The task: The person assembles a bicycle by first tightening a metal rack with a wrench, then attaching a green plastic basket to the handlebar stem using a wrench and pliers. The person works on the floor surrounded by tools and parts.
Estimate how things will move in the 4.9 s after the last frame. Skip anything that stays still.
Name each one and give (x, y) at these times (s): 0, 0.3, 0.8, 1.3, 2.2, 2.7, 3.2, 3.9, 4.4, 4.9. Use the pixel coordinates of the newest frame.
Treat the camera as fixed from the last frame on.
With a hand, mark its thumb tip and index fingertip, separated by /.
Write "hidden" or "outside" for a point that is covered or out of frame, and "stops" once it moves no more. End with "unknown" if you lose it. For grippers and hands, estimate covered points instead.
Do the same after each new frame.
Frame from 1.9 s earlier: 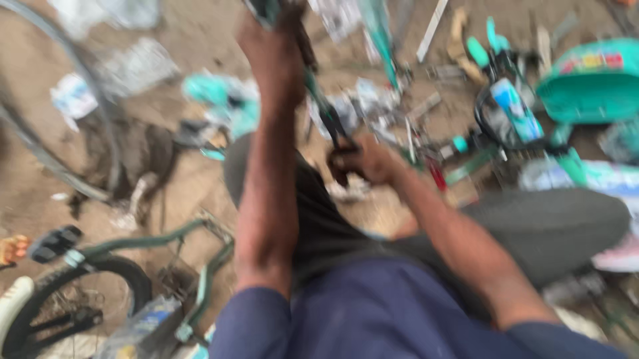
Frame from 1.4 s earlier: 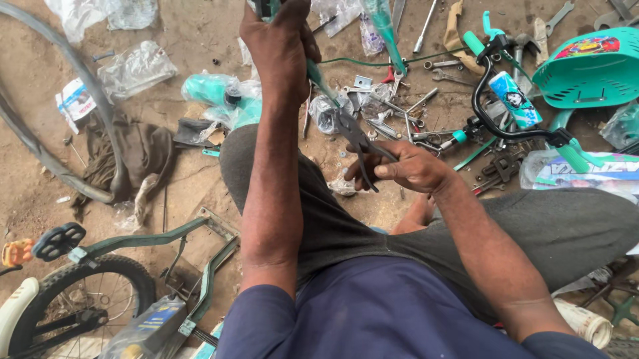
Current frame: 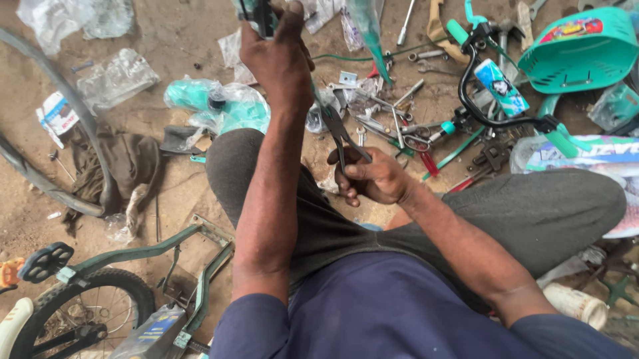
teal bicycle frame with fork: (285, 40) (292, 35) (302, 30) (301, 28) (262, 12) (262, 23) (265, 34) (252, 35) (238, 30) (227, 22)
dark metal pliers: (340, 137) (341, 133) (376, 126) (359, 129) (382, 126) (375, 123) (367, 120) (377, 115) (368, 114) (364, 117)
left hand: (295, 9)/(285, 20) (304, 2)/(294, 12) (317, 2)/(306, 10) (323, 16)/(313, 22) (294, 6)/(282, 14) (294, 8)/(286, 27) (279, 6)/(280, 21) outside/(258, 15) outside/(248, 15) (255, 9)/(244, 25)
right hand: (351, 169)/(332, 162) (348, 159)/(325, 152) (372, 130)/(368, 127) (352, 148)/(357, 132) (387, 159)/(367, 129) (387, 154)/(362, 132) (375, 160)/(354, 148) (387, 148)/(359, 128) (381, 147)/(355, 129) (378, 153)/(353, 134)

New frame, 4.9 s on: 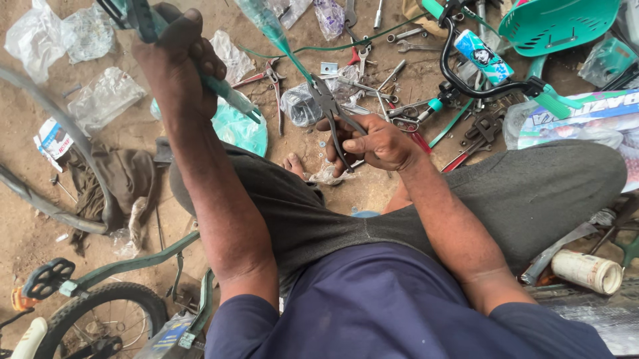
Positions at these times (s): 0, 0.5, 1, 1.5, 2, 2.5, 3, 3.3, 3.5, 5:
teal bicycle frame with fork: (165, 35) (167, 41) (197, 43) (318, 20) (330, 69) (314, 70) (324, 64) (311, 66) (318, 75) (322, 42)
dark headset nut: hidden hidden hidden hidden (320, 37) (303, 100) (323, 86) (303, 87) (315, 102) (323, 54)
left hand: (191, 17)/(183, 36) (192, 20)/(185, 34) (228, 29)/(223, 39) (328, 87)/(317, 84) (318, 124)/(326, 100) (346, 115)/(337, 112) (350, 106)/(342, 95) (336, 112)/(324, 101) (342, 119)/(327, 102) (349, 94)/(331, 95)
right hand: (348, 145)/(323, 128) (333, 145)/(311, 141) (383, 75)/(379, 86) (337, 81)/(341, 71) (345, 111)/(349, 103) (360, 126)/(356, 120) (352, 79)/(341, 91) (336, 98)/(334, 101) (336, 115)/(333, 104) (347, 86)/(337, 91)

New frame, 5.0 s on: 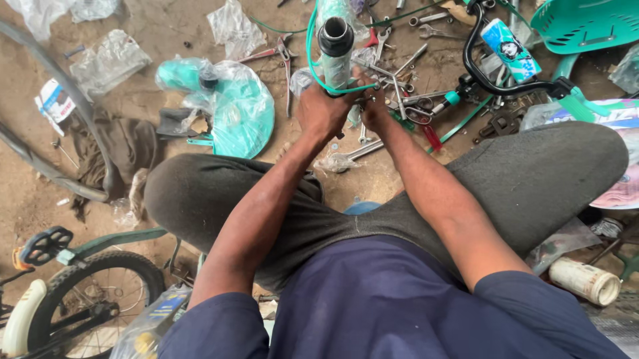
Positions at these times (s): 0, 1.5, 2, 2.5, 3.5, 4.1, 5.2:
teal bicycle frame with fork: (335, 20) (319, 20) (325, 12) (323, 17) (327, 12) (334, 7) (329, 6)
large open-ended wrench: (365, 150) (366, 151) (400, 158) (359, 162) (238, 105) (349, 140) (345, 112)
dark headset nut: (335, 35) (322, 54) (327, 58) (327, 60) (311, 44) (328, 58) (312, 51)
left hand: (359, 87)/(340, 85) (346, 89)/(335, 79) (361, 89)/(346, 76) (359, 90)/(344, 81) (357, 92)/(348, 78) (359, 85)/(355, 68) (357, 90)/(353, 69)
right hand: (360, 71)/(349, 75) (360, 150)/(363, 148) (420, 170)/(422, 144) (381, 128)/(364, 127) (280, 68)/(274, 60) (333, 105)/(327, 114) (317, 81)/(296, 32)

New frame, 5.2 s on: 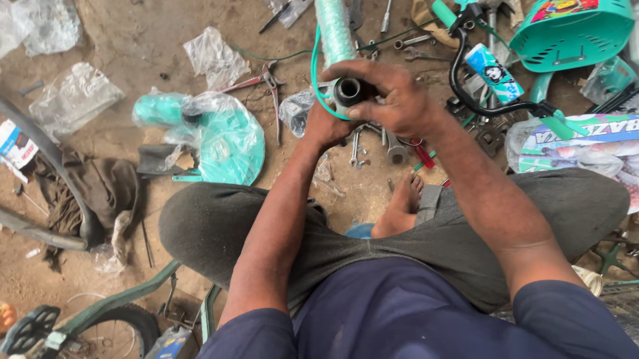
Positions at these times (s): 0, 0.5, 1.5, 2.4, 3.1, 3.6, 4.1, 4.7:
teal bicycle frame with fork: (336, 40) (339, 45) (348, 51) (339, 41) (338, 27) (332, 10) (339, 22) (341, 9)
left hand: (368, 116)/(361, 96) (366, 117)/(358, 100) (375, 116)/(359, 103) (373, 120)/(363, 106) (365, 117)/(356, 103) (367, 119)/(360, 103) (327, 118)/(315, 112) (364, 90)/(343, 50)
right hand: (351, 116)/(335, 74) (337, 113)/(340, 76) (354, 96)/(379, 70) (353, 105)/(358, 86) (329, 73)/(370, 74) (338, 109)/(358, 76) (353, 108)/(331, 111) (338, 98)/(358, 73)

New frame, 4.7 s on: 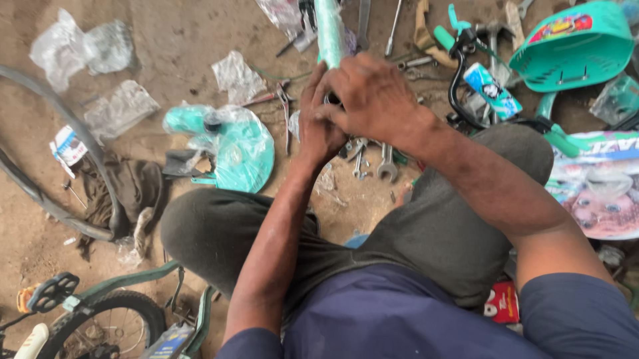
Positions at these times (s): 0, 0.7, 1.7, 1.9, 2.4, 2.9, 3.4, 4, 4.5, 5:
left hand: (353, 109)/(332, 72) (363, 108)/(344, 71) (363, 107)/(349, 71) (365, 107)/(345, 68) (359, 107)/(343, 68) (363, 106)/(346, 67) (362, 105)/(345, 66) (352, 108)/(343, 66) (362, 105)/(345, 67) (367, 104)/(345, 66)
right hand: (326, 114)/(345, 93) (335, 117)/(321, 118) (336, 117)/(322, 114) (336, 103)/(329, 103) (333, 116)/(321, 110) (336, 106)/(331, 91) (332, 111)/(340, 87) (344, 105)/(326, 77) (339, 110)/(338, 85) (330, 100)/(322, 97)

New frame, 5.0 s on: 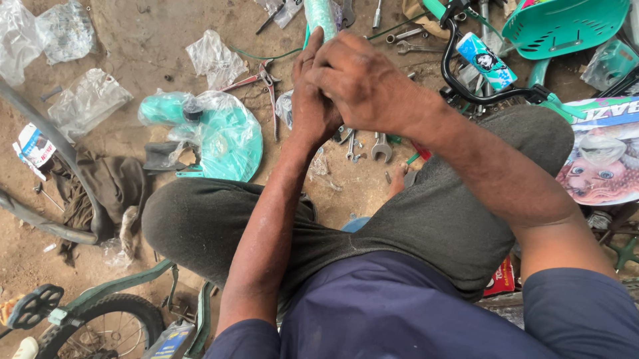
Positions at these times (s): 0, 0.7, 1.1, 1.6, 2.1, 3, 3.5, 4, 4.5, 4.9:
teal bicycle frame with fork: (321, 18) (321, 20) (321, 18) (318, 16) (319, 16) (320, 11) (319, 12) (319, 9) (319, 3) (319, 11)
right hand: (318, 80)/(309, 78) (318, 80)/(315, 78) (325, 80)/(308, 74) (309, 90)/(310, 65) (316, 79)/(302, 78) (328, 87)/(327, 58) (335, 95)/(306, 87) (319, 90)/(321, 73) (333, 93)/(310, 87) (332, 96)/(306, 94)

